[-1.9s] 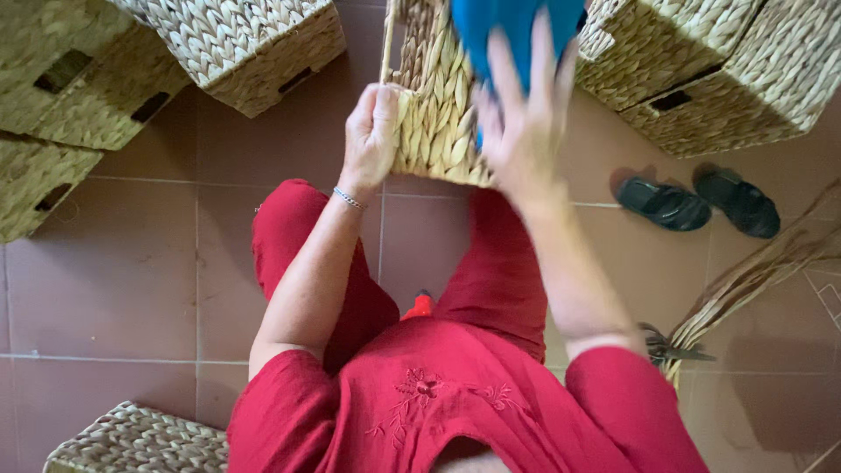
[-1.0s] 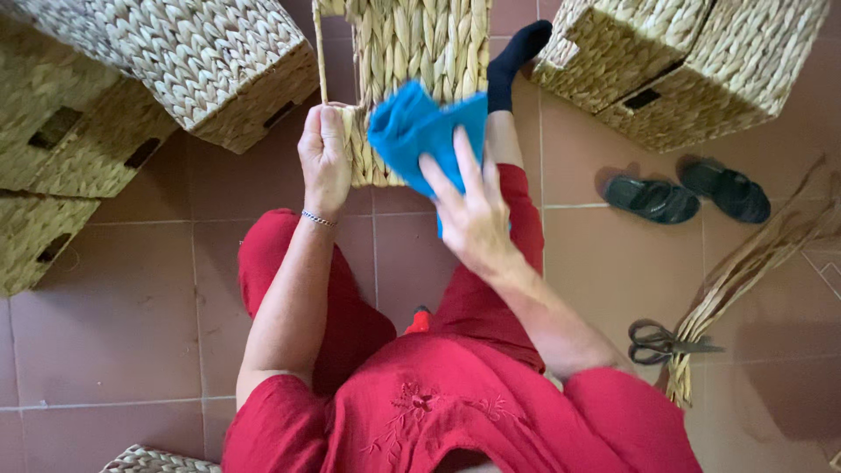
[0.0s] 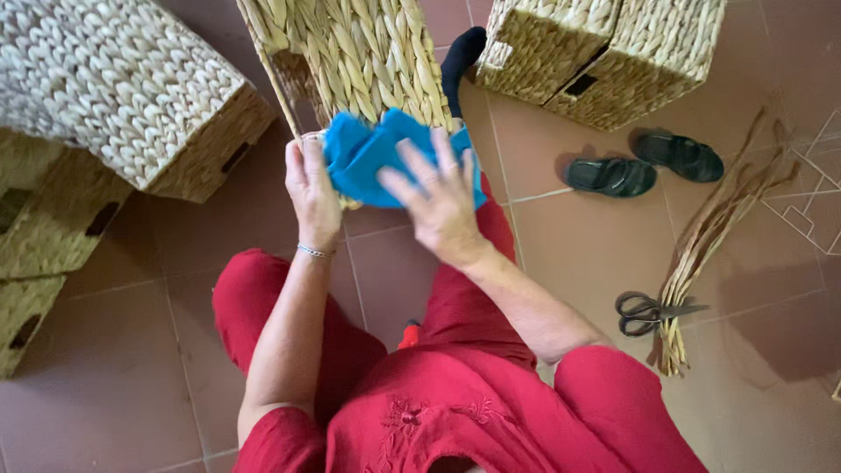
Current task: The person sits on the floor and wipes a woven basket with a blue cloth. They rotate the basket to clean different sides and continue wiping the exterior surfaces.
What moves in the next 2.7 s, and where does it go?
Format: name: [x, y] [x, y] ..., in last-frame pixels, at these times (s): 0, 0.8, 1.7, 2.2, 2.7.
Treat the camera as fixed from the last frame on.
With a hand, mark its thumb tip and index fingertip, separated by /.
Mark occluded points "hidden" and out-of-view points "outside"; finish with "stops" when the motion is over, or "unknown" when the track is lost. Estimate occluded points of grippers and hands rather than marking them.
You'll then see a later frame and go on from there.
blue cloth: [392, 160] [455, 223] [548, 109] [470, 151] [453, 157]
woven rectangular basket: [352, 72] outside outside [525, 8] [525, 8]
woven rectangular basket: [138, 95] [138, 95] [138, 95] [201, 117] [172, 119]
left hand: [308, 141]/[325, 141] [482, 159]/[474, 109] [395, 177]/[390, 153] [163, 126]/[97, 126] [154, 142]/[133, 151]
right hand: [416, 195]/[389, 169] [497, 190]/[487, 173] [588, 85]/[570, 71] [489, 120]/[464, 117] [461, 124]/[448, 126]

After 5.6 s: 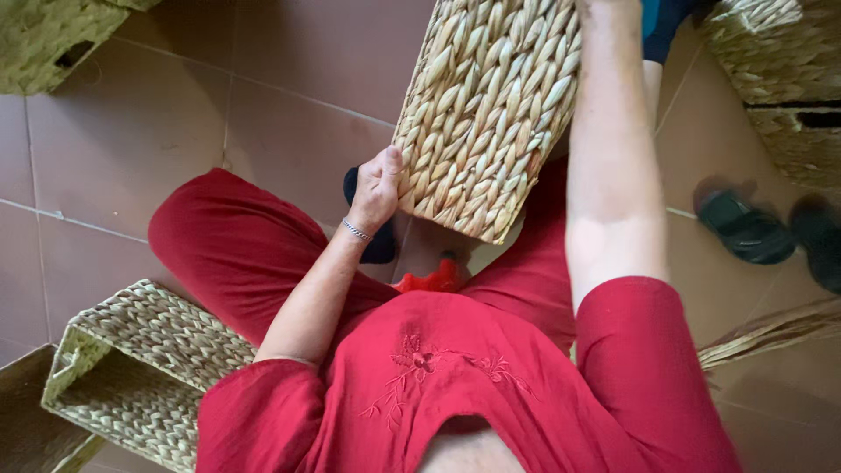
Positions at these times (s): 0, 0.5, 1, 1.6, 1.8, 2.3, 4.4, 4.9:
blue cloth: hidden [452, 203] outside [465, 211] [481, 170] outside [419, 239] [487, 187]
woven rectangular basket: [489, 105] [510, 41] [468, 68] [487, 96] [475, 164] [462, 153] [437, 162] [446, 159]
left hand: [392, 152]/[403, 170] [388, 132]/[397, 152] [376, 110]/[384, 139] [412, 142]/[426, 158] [424, 183]/[430, 209] [393, 185]/[404, 210] [347, 200]/[364, 211] unknown

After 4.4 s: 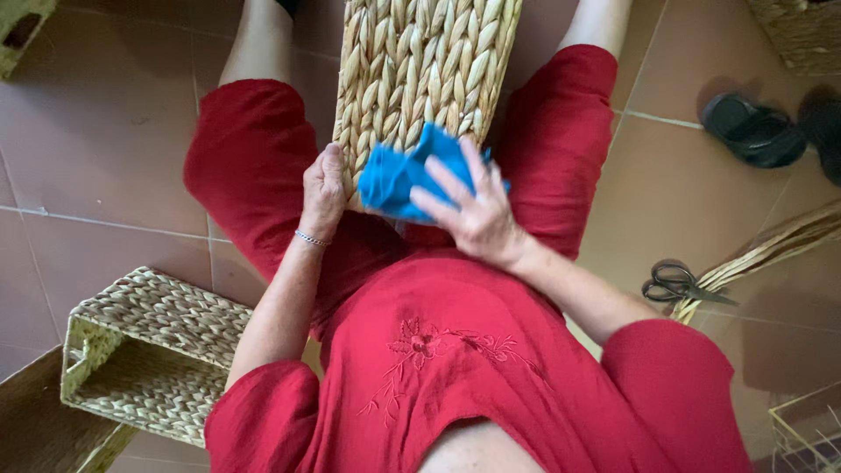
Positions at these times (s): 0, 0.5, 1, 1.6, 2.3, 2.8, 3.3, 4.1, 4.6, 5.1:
blue cloth: [414, 175] [479, 104] [566, 9] [596, 86] outside [438, 119] outside [477, 9] [434, 90] outside
woven rectangular basket: [423, 85] [428, 72] [435, 52] outside outside outside [472, 10] [466, 1] outside [471, 5]

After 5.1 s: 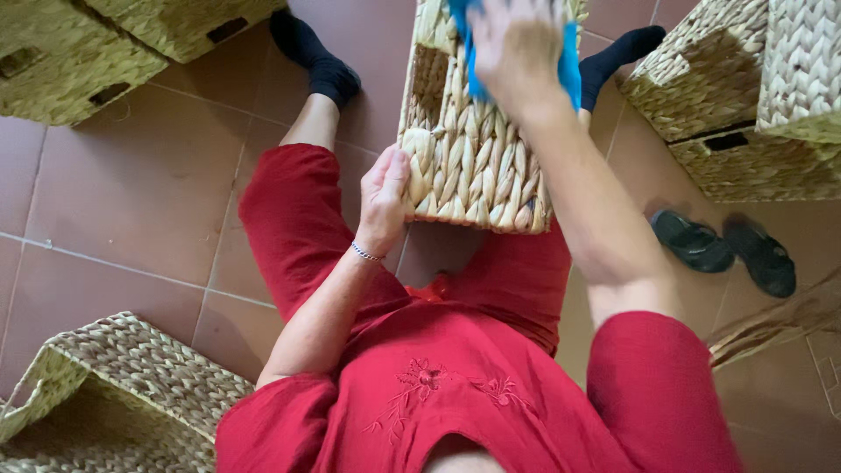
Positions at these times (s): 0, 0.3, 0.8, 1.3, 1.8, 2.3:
blue cloth: [519, 46] [473, 176] [495, 168] [517, 161] [558, 75] [614, 84]
woven rectangular basket: [484, 112] [494, 90] [483, 107] [487, 105] [474, 113] [491, 117]
left hand: [399, 154]/[418, 140] [401, 157]/[422, 142] [398, 165]/[416, 149] [400, 164]/[419, 151] [371, 76]/[401, 78] [414, 17]/[440, 42]
right hand: [473, 17]/[480, 2] [477, 227]/[466, 192] unknown

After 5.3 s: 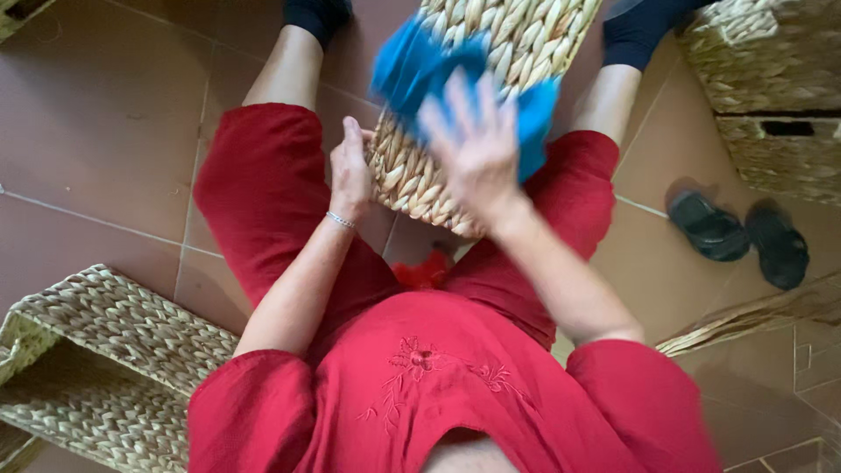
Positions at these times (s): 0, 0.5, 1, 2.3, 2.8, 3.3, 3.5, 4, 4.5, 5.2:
blue cloth: [453, 92] [535, 11] hidden [436, 140] [444, 115] [454, 85] [428, 183] [516, 107] [611, 25] [630, 155]
woven rectangular basket: [484, 92] [463, 102] [457, 106] [480, 96] [462, 113] [471, 111] [477, 93] [483, 92] [489, 91] [544, 74]
left hand: [347, 123]/[379, 144] [379, 138]/[382, 161] [373, 137]/[377, 160] [364, 128]/[374, 149] [366, 135]/[371, 157] [360, 128]/[375, 145] [361, 126]/[382, 144] [366, 58]/[381, 57] outside [420, 106]/[439, 106]
right hand: [443, 133]/[435, 97] [516, 52]/outside unknown

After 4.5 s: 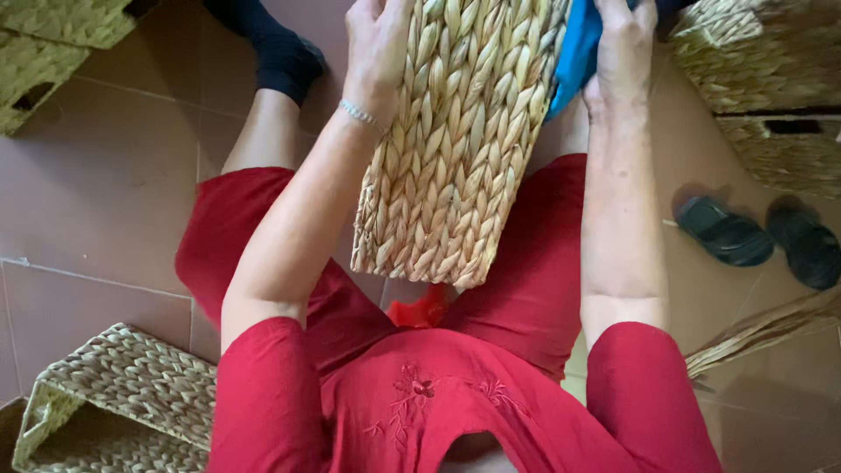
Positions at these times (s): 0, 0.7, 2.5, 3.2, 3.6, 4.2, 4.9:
blue cloth: [576, 53] [604, 188] [574, 64] hidden hidden [489, 67] [563, 83]
woven rectangular basket: [460, 131] [497, 124] [490, 145] [500, 147] [492, 135] [344, 89] [370, 91]
left hand: outside [376, 169]/[399, 163] [383, 164]/[405, 150] [389, 177]/[412, 157] [354, 170]/[378, 157] [160, 118]/[207, 98] [196, 149]/[216, 124]
right hand: outside [609, 228]/[634, 200] [507, 94]/[512, 37] unknown

